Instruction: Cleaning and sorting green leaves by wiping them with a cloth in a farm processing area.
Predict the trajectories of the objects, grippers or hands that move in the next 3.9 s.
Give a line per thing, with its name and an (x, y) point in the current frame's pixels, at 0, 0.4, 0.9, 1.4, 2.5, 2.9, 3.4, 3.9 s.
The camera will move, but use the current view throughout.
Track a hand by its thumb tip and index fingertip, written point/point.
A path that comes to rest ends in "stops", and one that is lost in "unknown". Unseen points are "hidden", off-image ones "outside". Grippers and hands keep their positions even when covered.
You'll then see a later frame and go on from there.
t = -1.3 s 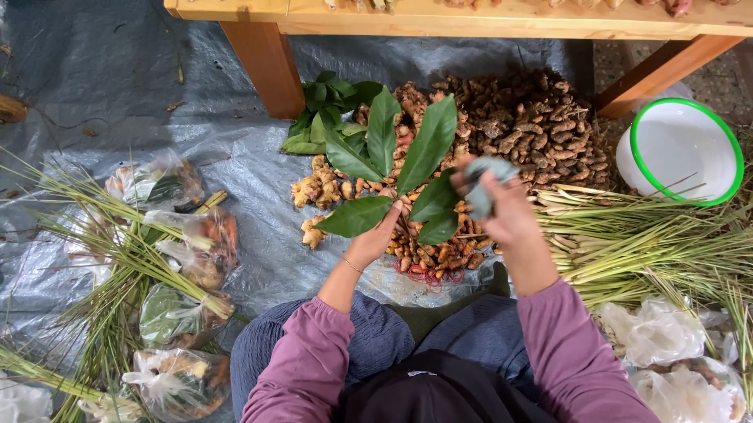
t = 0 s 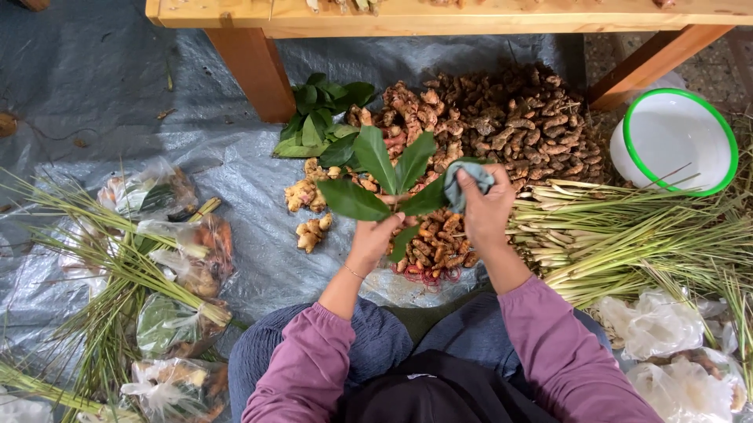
sprig of green leaves: (393, 190) (387, 191) (382, 185) (397, 189) (400, 196) (394, 181) (410, 191) (415, 197)
gray-blue cloth: (465, 182) (468, 182) (450, 196) (420, 211) (509, 164) (408, 216) (450, 191) (505, 168)
left hand: (406, 213)/(405, 201) (389, 198)/(383, 199) (389, 202)/(388, 203) (404, 217)/(407, 221) (403, 215)/(402, 227) (395, 218)/(396, 211) (418, 225)/(410, 225) (414, 226)/(408, 225)
right hand: (457, 166)/(465, 171) (460, 165)/(470, 169) (449, 186)/(443, 182) (413, 200)/(420, 201) (517, 149)/(519, 148) (399, 215)/(404, 206) (441, 171)/(448, 173) (505, 152)/(510, 149)

